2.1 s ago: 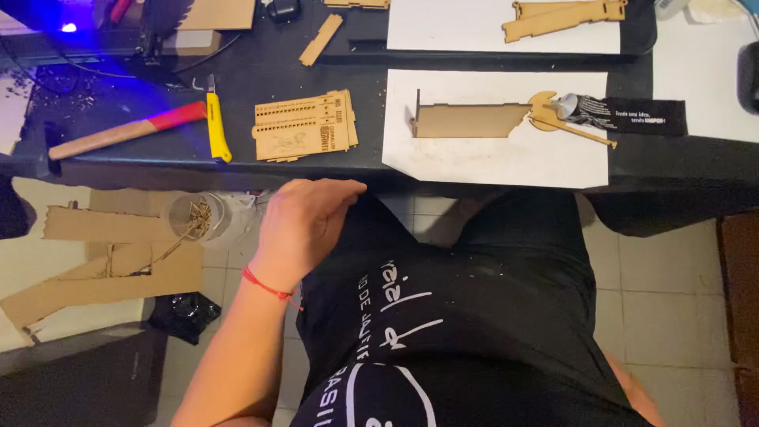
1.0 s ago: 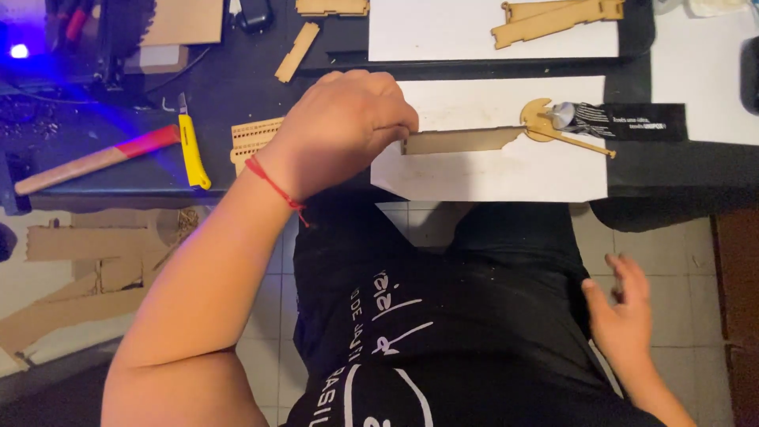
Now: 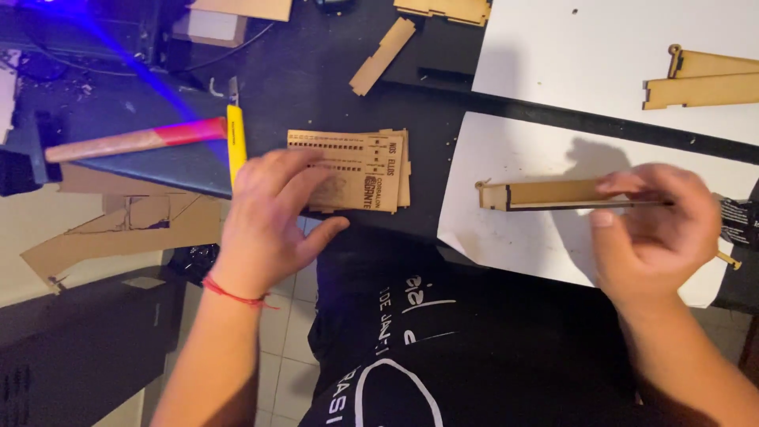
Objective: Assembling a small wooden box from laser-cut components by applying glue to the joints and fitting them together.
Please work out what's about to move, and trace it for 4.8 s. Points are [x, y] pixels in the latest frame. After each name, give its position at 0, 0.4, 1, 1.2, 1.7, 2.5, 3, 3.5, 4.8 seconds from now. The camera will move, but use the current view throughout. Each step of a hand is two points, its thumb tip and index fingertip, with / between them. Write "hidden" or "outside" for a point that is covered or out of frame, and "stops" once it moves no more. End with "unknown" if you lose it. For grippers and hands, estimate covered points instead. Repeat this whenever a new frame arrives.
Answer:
partly assembled wooden box: [563, 196] [567, 216] [565, 225] [563, 226] [561, 229] [563, 225] [561, 220] [559, 213] [570, 220]
engraved wooden panel with rows of holes: [350, 171] [364, 161] [467, 146] [492, 157] [494, 152] [489, 154] [416, 216] [416, 363] [501, 186]
left hand: [348, 220]/[332, 177] [349, 212]/[353, 147] [445, 126]/[444, 148] [461, 114]/[472, 139] [465, 119]/[471, 139] [456, 106]/[461, 135] [363, 186]/[391, 164] [398, 395]/[442, 365] [435, 138]/[435, 179]
right hand: [604, 205]/[656, 174] [637, 225]/[645, 219] [636, 222]/[637, 221] [637, 222]/[637, 225] [634, 220]/[637, 225] [629, 217]/[640, 220] [633, 220]/[637, 218] [627, 212]/[633, 214] [634, 216]/[641, 217]

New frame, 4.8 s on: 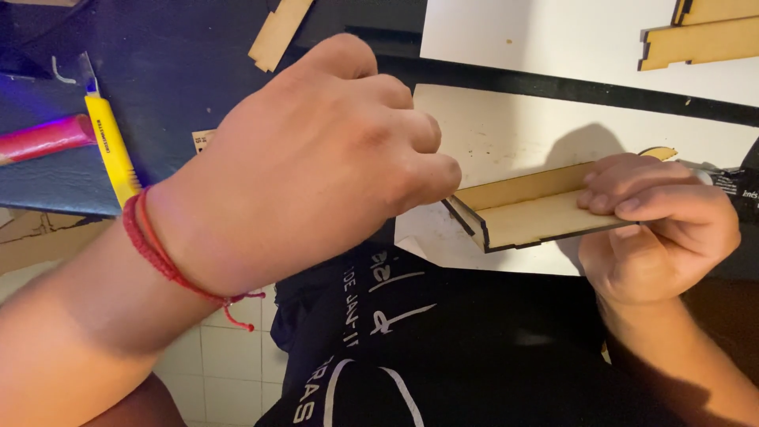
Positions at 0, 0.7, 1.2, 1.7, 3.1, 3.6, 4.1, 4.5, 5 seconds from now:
partly assembled wooden box: [543, 210] [538, 219] [540, 215] [548, 211] [565, 210] [578, 208] [580, 214] [545, 198] [534, 197]
engraved wooden panel with rows of holes: [460, 213] [459, 219] [459, 225] [468, 219] [476, 211] [494, 215] [507, 222] [467, 199] [404, 126]
left hand: [369, 135]/[371, 199] [381, 131]/[379, 192] [376, 128]/[376, 200] [389, 138]/[387, 185] [367, 119]/[359, 175] [409, 107]/[406, 150] [437, 96]/[422, 146] [420, 125]/[396, 177] [340, 299]/[348, 289]
right hand: [622, 218]/[627, 213] [628, 221]/[634, 216] [624, 218]/[632, 213] [627, 217]/[635, 211] [629, 220]/[640, 210] [633, 216]/[637, 211] [628, 213]/[633, 215] [609, 212]/[630, 199] [677, 277]/[748, 243]

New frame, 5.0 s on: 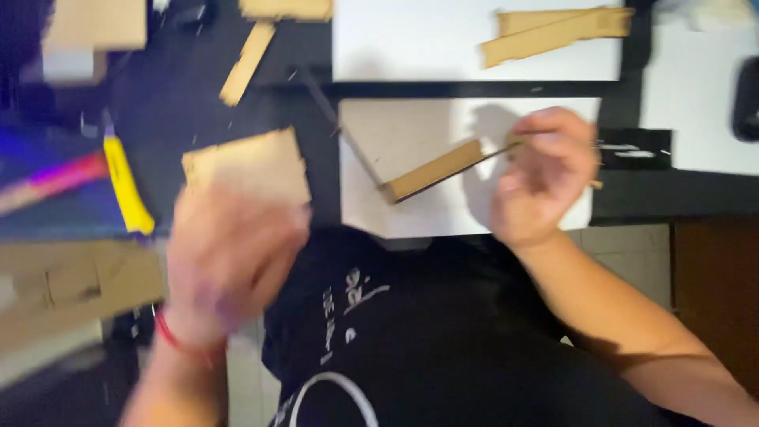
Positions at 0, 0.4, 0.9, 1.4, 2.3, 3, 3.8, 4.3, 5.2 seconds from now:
partly assembled wooden box: [445, 170] [444, 174] [444, 174] [444, 174] [403, 191] [438, 173] [443, 180] stops
engraved wooden panel with rows of holes: [342, 130] [341, 130] [341, 130] [341, 130] [326, 122] [324, 108] hidden hidden [354, 148]
notched wooden side strip: [553, 37] [553, 37] [553, 37] [553, 37] [553, 37] [553, 37] [567, 36] [568, 29] [449, 16]
left hand: [296, 233]/[301, 224] [323, 320]/[320, 318] [320, 293]/[306, 305] [327, 295]/[320, 279] [398, 255]/[365, 217] [407, 228]/[373, 195] [554, 57]/[550, 34] [557, 49]/[556, 36] [456, 38]/outside
right hand: [509, 176]/[539, 144] [656, 193]/[696, 180] [525, 277]/[517, 266] [527, 273]/[516, 270] [392, 203]/[407, 203] [526, 276]/[528, 272] [575, 292]/[577, 263] [574, 320]/[565, 309] [557, 338]/[553, 329]

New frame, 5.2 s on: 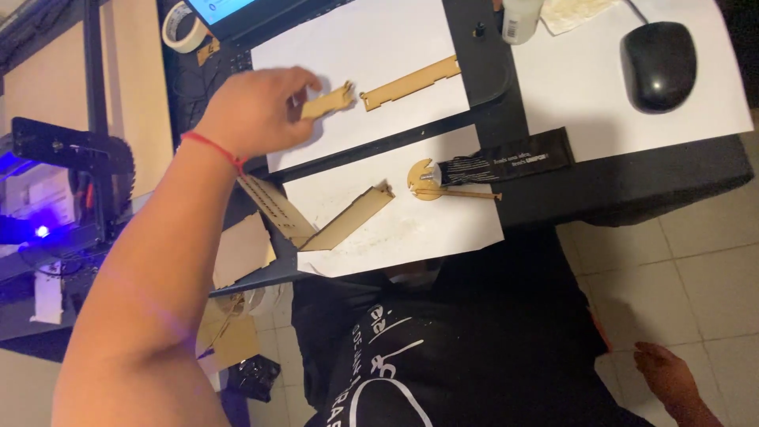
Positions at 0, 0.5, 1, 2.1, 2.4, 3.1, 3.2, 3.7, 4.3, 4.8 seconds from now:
notched wooden side strip: [320, 104] [309, 136] stops
notched wooden side strip: [412, 83] [412, 83] [412, 83] [412, 83] [412, 83] [412, 83] [412, 83] [432, 73] [395, 202] [304, 360]
left hand: [308, 123]/[318, 89] [300, 112]/[304, 97] [290, 101]/[286, 113] [172, 289]/[179, 290] [107, 287]/[84, 292] [314, 113]/[305, 110] [350, 102]/[345, 94] [394, 86]/[389, 88] [299, 243]/[294, 230] [267, 393]/[269, 377]
right hand: [635, 360]/[629, 350] [639, 333]/[632, 327] [633, 347]/[627, 339] unknown

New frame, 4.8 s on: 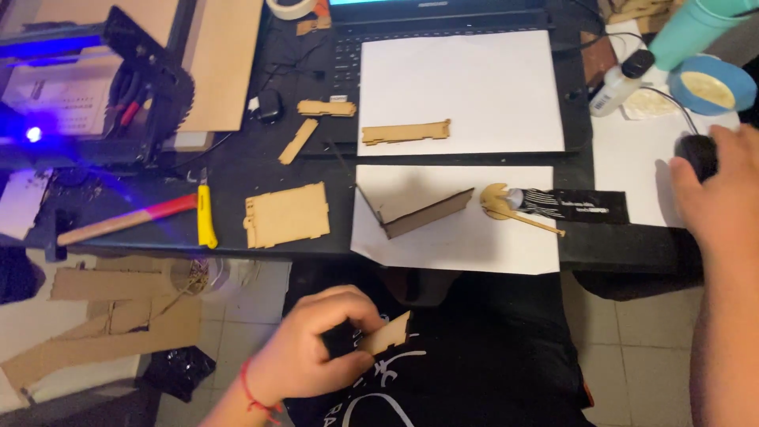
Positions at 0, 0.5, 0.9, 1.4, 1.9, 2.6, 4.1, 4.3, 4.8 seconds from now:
notched wooden side strip: [382, 336] [404, 365] [412, 339] [430, 296] [462, 295] [519, 254] stops
black glue tube: [569, 205] [569, 205] [569, 205] [569, 205] [569, 205] [568, 197] [577, 191] [578, 194] [570, 189]
left hand: [373, 352]/[374, 336] [383, 366]/[383, 340] [389, 359]/[396, 335] [387, 315]/[383, 305] [457, 310]/[452, 311] [500, 252]/[502, 245] [500, 242]/[492, 243] [502, 242]/[493, 243] [494, 237]/[485, 244]
right hand: [680, 162]/[715, 132] [509, 319]/[497, 313] [434, 366]/[400, 330] [431, 362]/[424, 325] [543, 234]/[549, 210] [564, 214]/[571, 181] [521, 262]/[543, 180] [525, 263]/[545, 183] [514, 251]/[544, 179]

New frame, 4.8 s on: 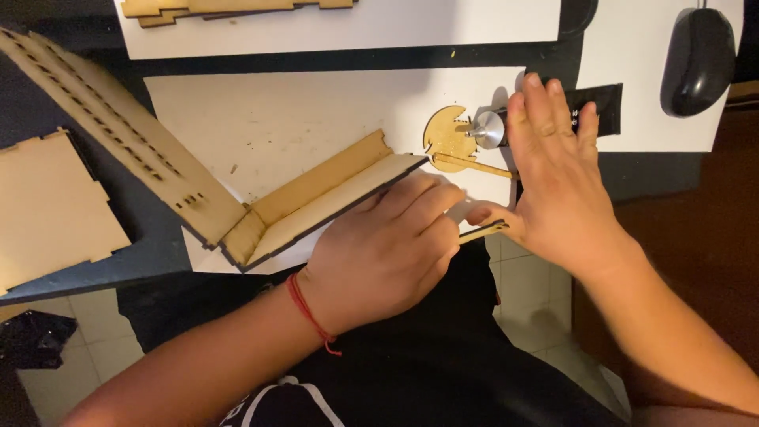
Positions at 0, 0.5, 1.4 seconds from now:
notched wooden side strip: [477, 232] [474, 226] [418, 169]
black glue tube: [555, 117] [571, 127] [645, 183]
left hand: [453, 231]/[437, 238] [459, 243]/[441, 240] [396, 196]/[411, 151]
right hand: [464, 217]/[515, 95] [467, 215]/[515, 95] [610, 257]/[626, 222]

